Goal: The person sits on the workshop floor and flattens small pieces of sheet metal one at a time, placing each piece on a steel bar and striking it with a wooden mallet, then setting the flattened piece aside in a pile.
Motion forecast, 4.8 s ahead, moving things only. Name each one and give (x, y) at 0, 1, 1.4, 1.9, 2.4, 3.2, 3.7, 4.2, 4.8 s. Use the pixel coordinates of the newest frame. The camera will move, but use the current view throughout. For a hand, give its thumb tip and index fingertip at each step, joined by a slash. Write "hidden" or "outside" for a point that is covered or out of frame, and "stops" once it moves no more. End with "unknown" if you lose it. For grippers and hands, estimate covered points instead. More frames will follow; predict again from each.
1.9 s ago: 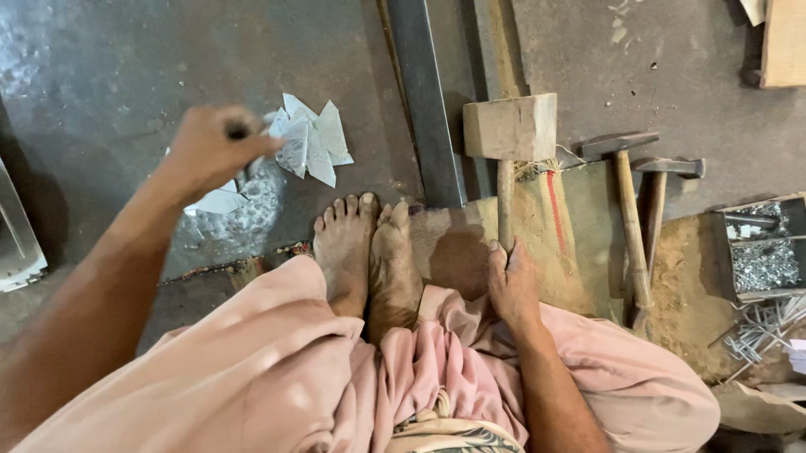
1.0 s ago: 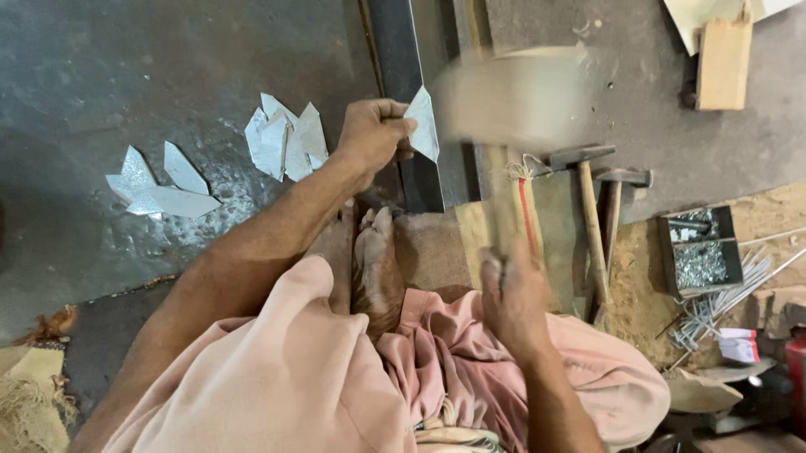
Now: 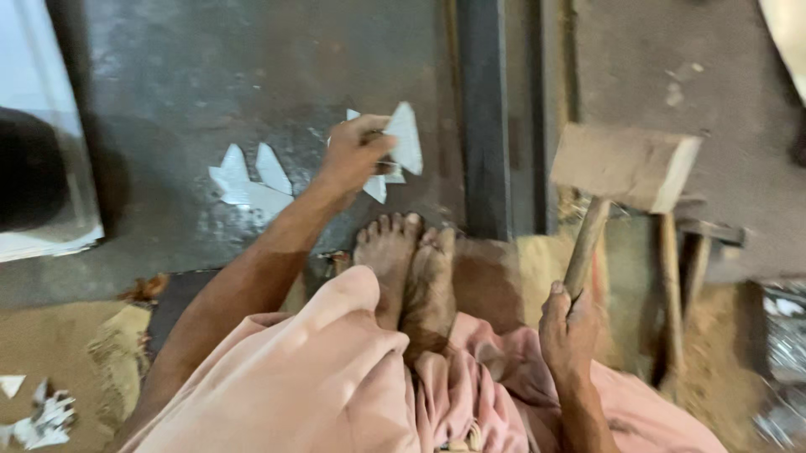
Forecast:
wooden mallet: (623, 169) (562, 159) (572, 155) (564, 122) (753, 124) (572, 155) (565, 150) (557, 147) outside
pointed sheet metal piece: (404, 138) (343, 137) stops
pointed sheet metal piece: (272, 169) (317, 146) (500, 156) (500, 156) (500, 156) (300, 144) stops
pointed sheet metal piece: hidden hidden hidden hidden hidden (267, 208) (290, 175) (297, 172) (297, 172)
pointed sheet metal piece: hidden hidden hidden hidden hidden hidden (296, 170) (315, 148) (494, 158)
left hand: (393, 140)/(395, 125) (313, 164)/(304, 159) (490, 153)/(490, 137) (487, 152)/(490, 142) (492, 150)/(496, 143) (259, 218)/(262, 188) (283, 198)/(272, 189) (319, 139)/(319, 141) (486, 161)/(487, 148)
right hand: (557, 289)/(553, 302) (528, 273)/(532, 271) (553, 283)/(549, 298) (565, 295)/(578, 304) (600, 304)/(603, 304) (531, 264)/(532, 271) (530, 260)/(532, 269) (529, 263)/(535, 267) (607, 309)/(610, 295)

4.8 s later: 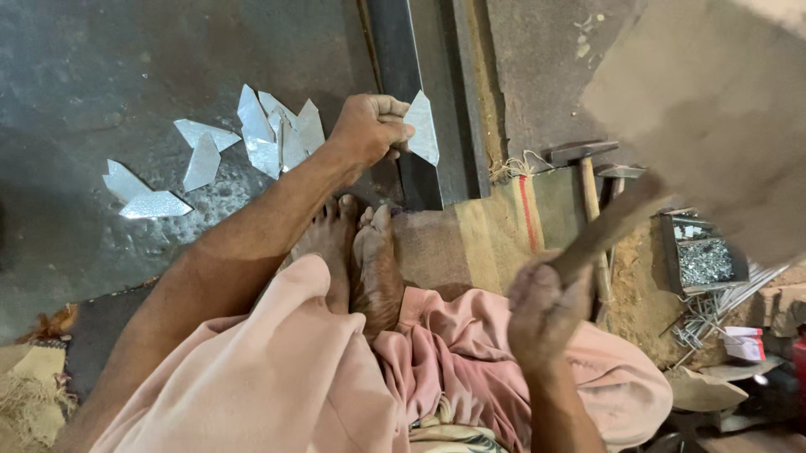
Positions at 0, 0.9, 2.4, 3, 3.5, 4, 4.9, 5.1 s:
wooden mallet: (712, 113) (499, 125) (486, 113) (489, 98) (513, 71) (533, 117) (490, 123) (489, 120)
pointed sheet metal piece: (421, 127) (422, 127) (230, 142) stops
pointed sheet metal piece: (156, 205) (156, 205) (398, 110) (421, 129) (424, 129) (345, 127) hidden hidden
pointed sheet metal piece: (126, 182) (126, 182) (126, 182) (126, 182) (126, 182) (126, 182) (121, 191) (100, 154)
left hand: (411, 130)/(411, 117) (406, 130)/(408, 116) (389, 112)/(396, 99) (413, 130)/(412, 122) (414, 130)/(415, 126) (332, 131)/(333, 118) (111, 178)/(91, 174) (83, 151)/(78, 148)
right hand: (540, 260)/(541, 246) (506, 263)/(514, 263) (475, 233)/(473, 250) (494, 251)/(501, 254) (515, 248)/(527, 257) (498, 246)/(499, 250) (470, 233)/(477, 243) (471, 233)/(475, 240)

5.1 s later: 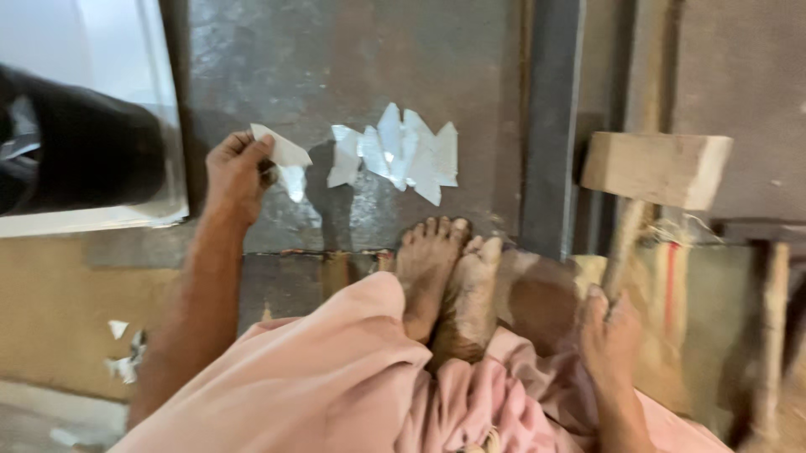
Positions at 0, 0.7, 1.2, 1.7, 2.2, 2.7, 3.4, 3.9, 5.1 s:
wooden mallet: (655, 169) (653, 201) (681, 141) (676, 119) outside (669, 184) (652, 175) (681, 167) outside
pointed sheet metal piece: (282, 147) (567, 150) (565, 161) (567, 160) (565, 161) (403, 147) (345, 167) stops
pointed sheet metal piece: (292, 181) (292, 181) (292, 181) (292, 181) (292, 181) (292, 181) (278, 203) (558, 171) (566, 174)
left hand: (271, 142)/(269, 139) (553, 155)/(557, 114) (547, 158)/(550, 148) (556, 160)/(556, 151) (552, 158)/(556, 149) (396, 155)/(397, 135) (278, 191)/(284, 171) (542, 166)/(550, 158) (557, 167)/(566, 159)
right hand: (597, 291)/(599, 299) (607, 337)/(601, 353) (612, 327)/(613, 330) (643, 325)/(648, 323) (701, 354)/(701, 352) (612, 306)/(621, 315) (597, 300)/(598, 307) (628, 312)/(618, 329) (654, 362)/(663, 353)

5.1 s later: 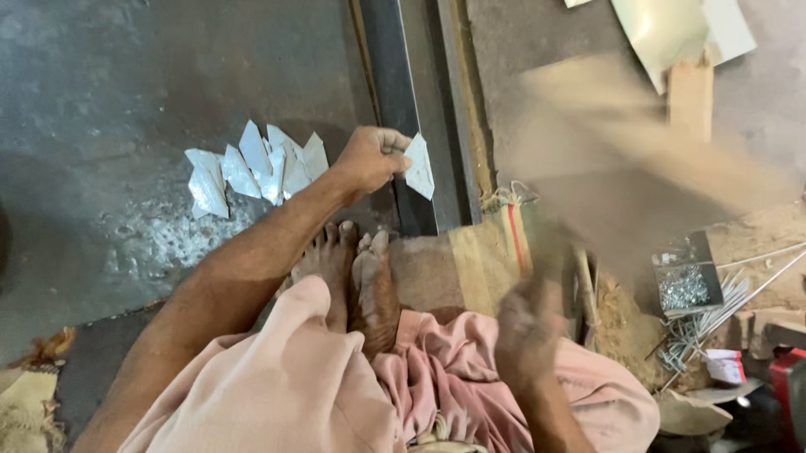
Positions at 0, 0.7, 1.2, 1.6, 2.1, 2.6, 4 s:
wooden mallet: (642, 157) (476, 190) (479, 185) (635, 167) (633, 166) (489, 141) (543, 139)
pointed sheet metal piece: (418, 166) (388, 171) (403, 150) (406, 154) (405, 155) (402, 157) (447, 121)
left hand: (410, 162)/(416, 155) (384, 179)/(400, 152) (402, 146)/(402, 146) (401, 151)/(401, 153) (399, 153)/(401, 154) (393, 157)/(395, 156) (419, 134)/(429, 123)
right hand: (511, 293)/(515, 285) (474, 299)/(476, 304) (478, 295)/(477, 309) (530, 296)/(521, 296) (504, 271)/(501, 272) (501, 265)/(502, 261) (521, 246)/(506, 259)

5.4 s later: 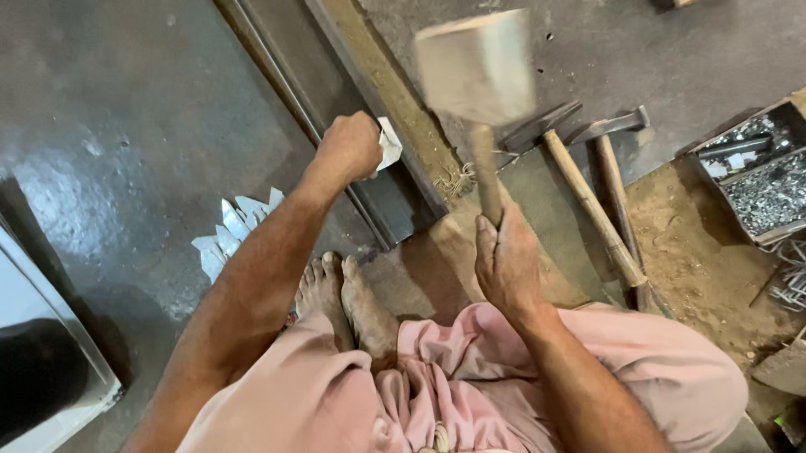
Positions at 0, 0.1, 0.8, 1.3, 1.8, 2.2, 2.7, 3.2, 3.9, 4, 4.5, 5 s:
wooden mallet: (476, 68) (452, 73) (425, 111) (462, 103) (443, 94) (618, 147) (399, 160) (493, 75) (495, 77) (414, 130) (245, 78) (521, 82)
pointed sheet metal piece: (388, 143) (389, 143) (317, 161) (376, 168) (374, 174) (375, 177) (371, 180) (377, 180) (375, 185) (376, 183) (378, 176) (364, 203)
left hand: (368, 154)/(370, 149) (367, 155)/(371, 150) (322, 181)/(319, 155) (366, 184)/(366, 173) (366, 189)/(370, 176) (369, 192)/(374, 179) (366, 193)/(370, 181) (368, 195)/(371, 186) (369, 195)/(371, 188) (369, 193)/(371, 186) (370, 187)/(371, 183) (355, 217)/(344, 190)
right hand: (480, 219)/(490, 212) (471, 224)/(482, 220) (478, 228)/(493, 222) (502, 249)/(509, 260) (463, 268)/(470, 265) (520, 271)/(502, 285) (490, 258)/(486, 264) (507, 224)/(501, 258) (493, 206)/(490, 242) (489, 209)/(489, 248) (444, 201)/(490, 198) (518, 216)/(516, 235)

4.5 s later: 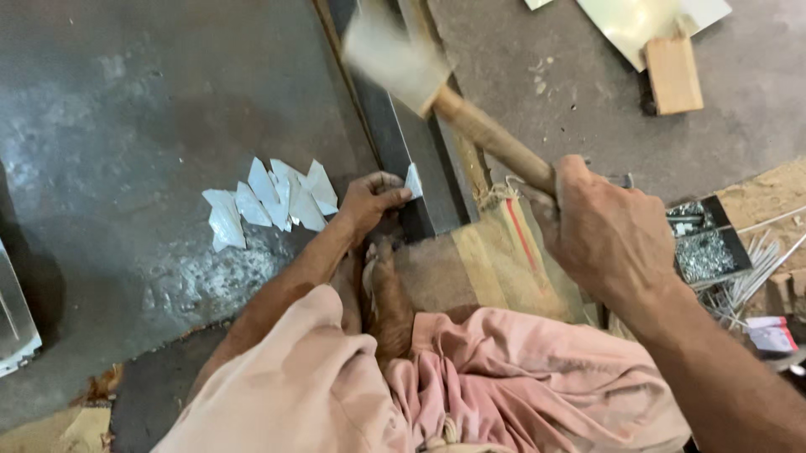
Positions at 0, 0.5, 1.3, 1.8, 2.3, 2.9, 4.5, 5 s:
wooden mallet: (395, 60) (563, 138) (529, 116) (533, 138) (496, 141) (502, 148) stops
pointed sheet metal piece: (413, 182) (414, 198) (430, 169) (424, 170) (428, 169) (385, 309) hidden (167, 194)
left hand: (405, 190)/(403, 187) (403, 208)/(398, 183) (416, 163)/(414, 169) (409, 164)/(404, 171) (412, 160)/(411, 168) (359, 304)/(361, 288) unknown
right hand: (531, 202)/(565, 208) (532, 241)/(525, 258) (520, 230)/(518, 238) (511, 251)/(513, 254) (499, 247)/(500, 247) (526, 235)/(535, 223) (480, 394)/(495, 381) (466, 349)/(481, 346)

